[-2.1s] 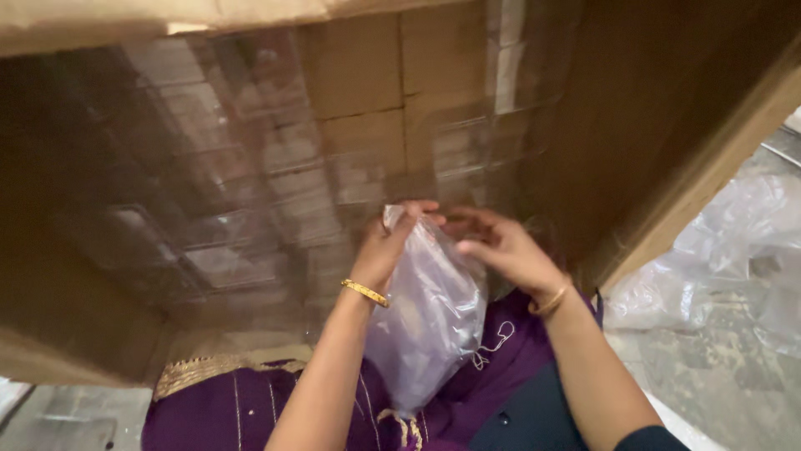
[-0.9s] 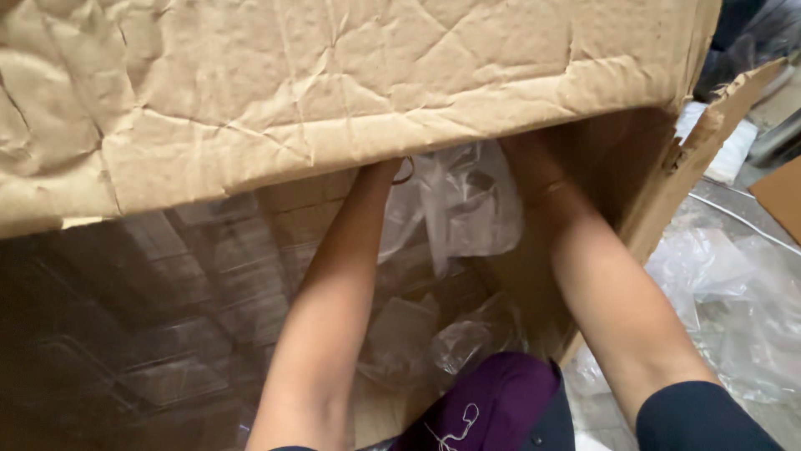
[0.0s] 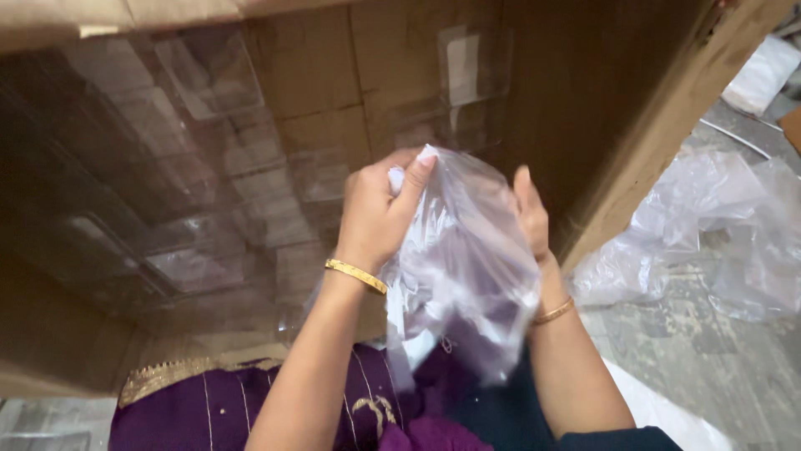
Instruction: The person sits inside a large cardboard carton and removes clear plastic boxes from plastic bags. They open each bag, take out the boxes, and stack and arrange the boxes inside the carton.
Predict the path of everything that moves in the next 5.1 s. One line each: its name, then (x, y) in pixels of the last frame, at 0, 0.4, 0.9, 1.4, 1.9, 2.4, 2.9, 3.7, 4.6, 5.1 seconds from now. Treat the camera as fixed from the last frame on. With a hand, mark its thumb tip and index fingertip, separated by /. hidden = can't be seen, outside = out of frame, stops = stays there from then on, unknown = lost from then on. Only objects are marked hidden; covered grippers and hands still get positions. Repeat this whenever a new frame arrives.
bunch of clear plastic bags: (457, 263) (400, 303) (363, 303) (365, 321) (356, 318) (382, 319) (378, 327) (372, 293) (313, 322) (307, 336)
clear plastic box in a bag: (488, 238) (455, 250) (419, 260) stops
clear plastic box in a bag: hidden hidden hidden hidden hidden hidden hidden (351, 226) (288, 281) (279, 295)
clear plastic box: (476, 63) (476, 63) (476, 63) (414, 67) (326, 203) hidden hidden hidden hidden hidden
left hand: (430, 155)/(428, 155) (419, 202)/(411, 204) (363, 234)/(379, 227) (358, 242)/(375, 240) (328, 241)/(354, 248) (359, 249)/(364, 240) (306, 250)/(318, 266) (329, 239)/(326, 244) (233, 271)/(257, 269) (224, 282)/(236, 282)
right hand: (513, 185)/(457, 184) (439, 220)/(422, 224) (464, 113)/(462, 99) (455, 69)/(463, 47) (369, 192)/(369, 171) (389, 246)/(386, 242) (401, 250)/(397, 267) (376, 218)/(373, 204) (338, 230)/(330, 235) (329, 260)/(325, 268)

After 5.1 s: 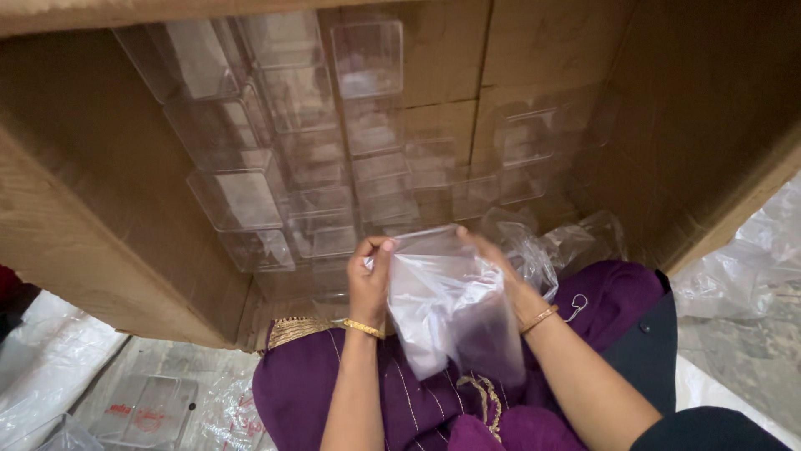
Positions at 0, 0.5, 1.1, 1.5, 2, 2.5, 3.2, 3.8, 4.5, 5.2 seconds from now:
bunch of clear plastic bags: (448, 307) (444, 362) (439, 301) (440, 302) (463, 285) (469, 296) (376, 320) (364, 305) (382, 290) (429, 308)
clear plastic box in a bag: (438, 263) (463, 274) (574, 241) stops
clear plastic box in a bag: hidden hidden (330, 238) (330, 238) (330, 238) (330, 238) (328, 231) (326, 227) (375, 233) (516, 215)
left hand: (390, 246)/(396, 248) (413, 249)/(416, 244) (403, 259)/(398, 236) (402, 254)/(411, 246) (455, 219)/(457, 219) (452, 226)/(461, 242) (310, 229)/(301, 222) (296, 232)/(284, 209) (316, 193)/(319, 191) (391, 226)/(395, 216)
right hand: (466, 240)/(450, 250) (451, 266)/(445, 279) (644, 243)/(625, 238) (639, 229)/(681, 215) (472, 246)/(467, 228) (491, 228)/(481, 226) (393, 206)/(390, 200) (372, 212)/(357, 193) (404, 185)/(364, 206) (587, 193)/(569, 191)

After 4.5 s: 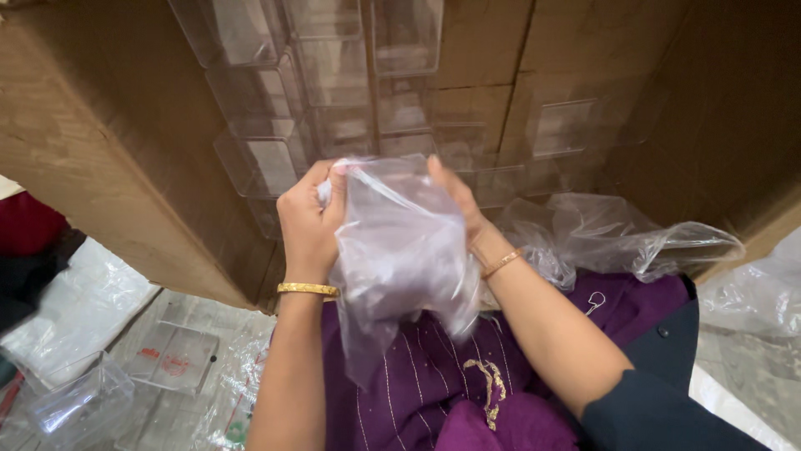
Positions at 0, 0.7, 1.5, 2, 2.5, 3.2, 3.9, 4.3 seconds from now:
bunch of clear plastic bags: (400, 263) (444, 286) (435, 286) (433, 283) (432, 295) (438, 294) (435, 295) (425, 275)
clear plastic box in a bag: (398, 207) (540, 203) (619, 191) (605, 183) stops
clear plastic box: (628, 115) (628, 115) (628, 115) (626, 113) (618, 104) (603, 111) (385, 184) (353, 196)
clear plastic box: (561, 125) (561, 125) (561, 125) (561, 125) (561, 125) (561, 125) (561, 125) (508, 135)
left hand: (345, 161)/(348, 161) (414, 203)/(418, 193) (411, 213)/(415, 204) (379, 218)/(384, 206) (391, 224)/(394, 213) (393, 225)/(397, 214) (398, 235)/(402, 233) (384, 222)/(385, 212)
right hand: (431, 162)/(389, 181) (618, 186)/(599, 184) (678, 178)/(728, 161) (587, 131)/(588, 97) (585, 123)/(578, 94) (591, 121)/(573, 97) (399, 205)/(398, 156) (504, 125)/(521, 75)

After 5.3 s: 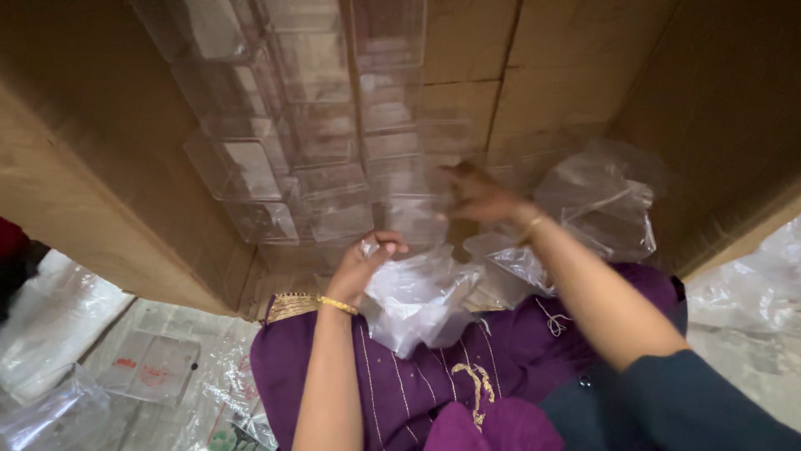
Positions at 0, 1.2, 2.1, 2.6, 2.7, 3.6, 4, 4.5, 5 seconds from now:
bunch of clear plastic bags: (417, 301) (458, 363) (459, 355) (462, 358) (460, 360) (460, 356) (459, 357) (462, 357) (473, 375)
clear plastic box: (419, 210) (406, 217) (409, 185) stops
clear plastic box: hidden hidden (556, 161) (396, 192) (327, 231) stops
clear plastic box: hidden hidden hidden hidden hidden (569, 163) (575, 154) (573, 164) (564, 210)
left hand: (394, 248)/(400, 238) (437, 298)/(434, 270) (432, 285)/(435, 276) (435, 288)/(440, 275) (432, 287)/(433, 270) (433, 285)/(433, 263) (433, 286)/(433, 261) (440, 286)/(443, 265) (459, 301)/(473, 267)
right hand: (439, 219)/(436, 168) (452, 224)/(449, 208) (547, 158)/(555, 126) (416, 200)/(422, 140) (343, 229)/(343, 166) (548, 163)/(563, 140) (559, 161)/(573, 130) (594, 173)/(616, 125) (520, 305)/(515, 278)

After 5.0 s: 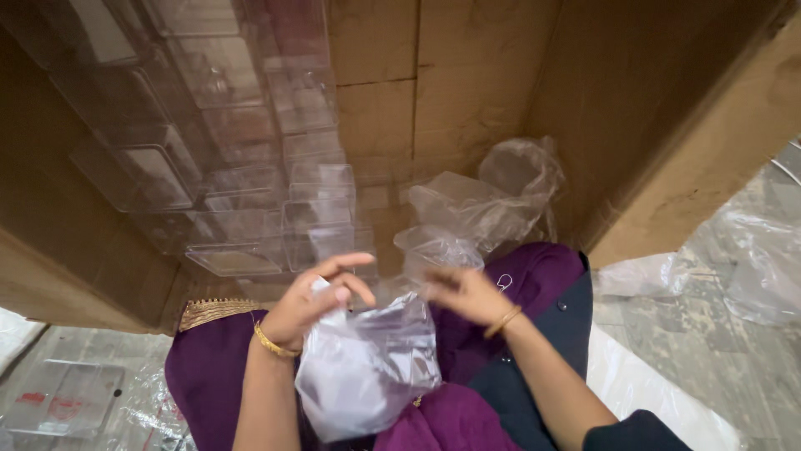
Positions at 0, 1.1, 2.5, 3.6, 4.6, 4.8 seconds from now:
bunch of clear plastic bags: (367, 363) (420, 335) (441, 297) (452, 293) (474, 349) (470, 349)
clear plastic box in a bag: (438, 254) (446, 229) (553, 301) (606, 291) (622, 326) (620, 327)
clear plastic box in a bag: (494, 219) (498, 210) (635, 298) (586, 258) (546, 304) (543, 311)
clear plastic box in a bag: (519, 172) (519, 172) (519, 172) (512, 213) (549, 213) (527, 216)
left hand: (349, 294)/(369, 261) (425, 248)/(430, 237) (437, 236)/(425, 215) (466, 200)/(465, 193) (516, 268)/(576, 235) (527, 287)/(587, 259)
right hand: (432, 295)/(430, 269) (525, 190)/(531, 186) (607, 270)/(611, 257) (537, 207)/(522, 181) (539, 251)/(530, 232) (545, 257)/(531, 242)

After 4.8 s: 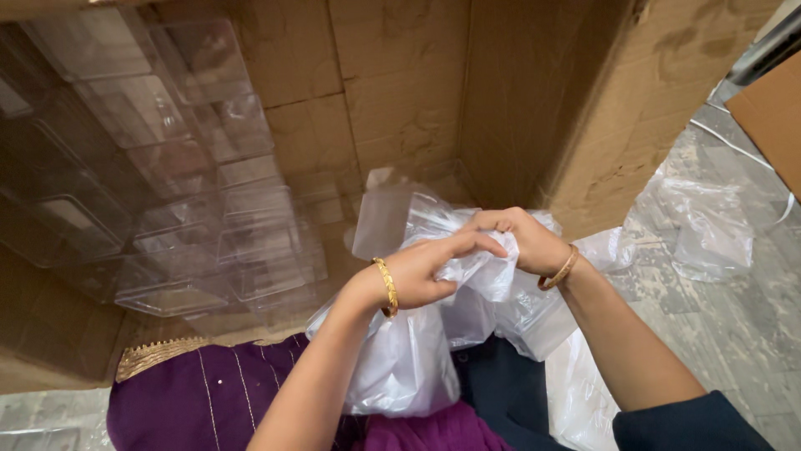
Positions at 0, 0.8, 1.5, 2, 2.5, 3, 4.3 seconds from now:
bunch of clear plastic bags: (398, 357) (420, 291) (472, 285) (465, 288) (487, 294) (479, 293) (423, 274)
clear plastic box in a bag: (536, 313) (652, 342) (593, 234) (580, 232) (569, 216) (588, 170) hidden
clear plastic box in a bag: (469, 307) (648, 404) (646, 243) (627, 227) (633, 223) (633, 223) hidden
clear plastic box in a bag: (403, 222) (662, 250) (624, 187) (605, 180) hidden hidden hidden
left hand: (449, 287)/(500, 251) (533, 235)/(572, 192) (531, 222)/(534, 207) (532, 230)/(533, 222) (521, 217)/(522, 219) (522, 221)/(523, 223) (399, 174)/(407, 187)
right hand: (471, 253)/(457, 240) (744, 301)/(729, 279) (670, 174)/(683, 178) (634, 174)/(657, 158) (553, 258)/(563, 230) (685, 242)/(718, 261) (422, 220)/(418, 204)

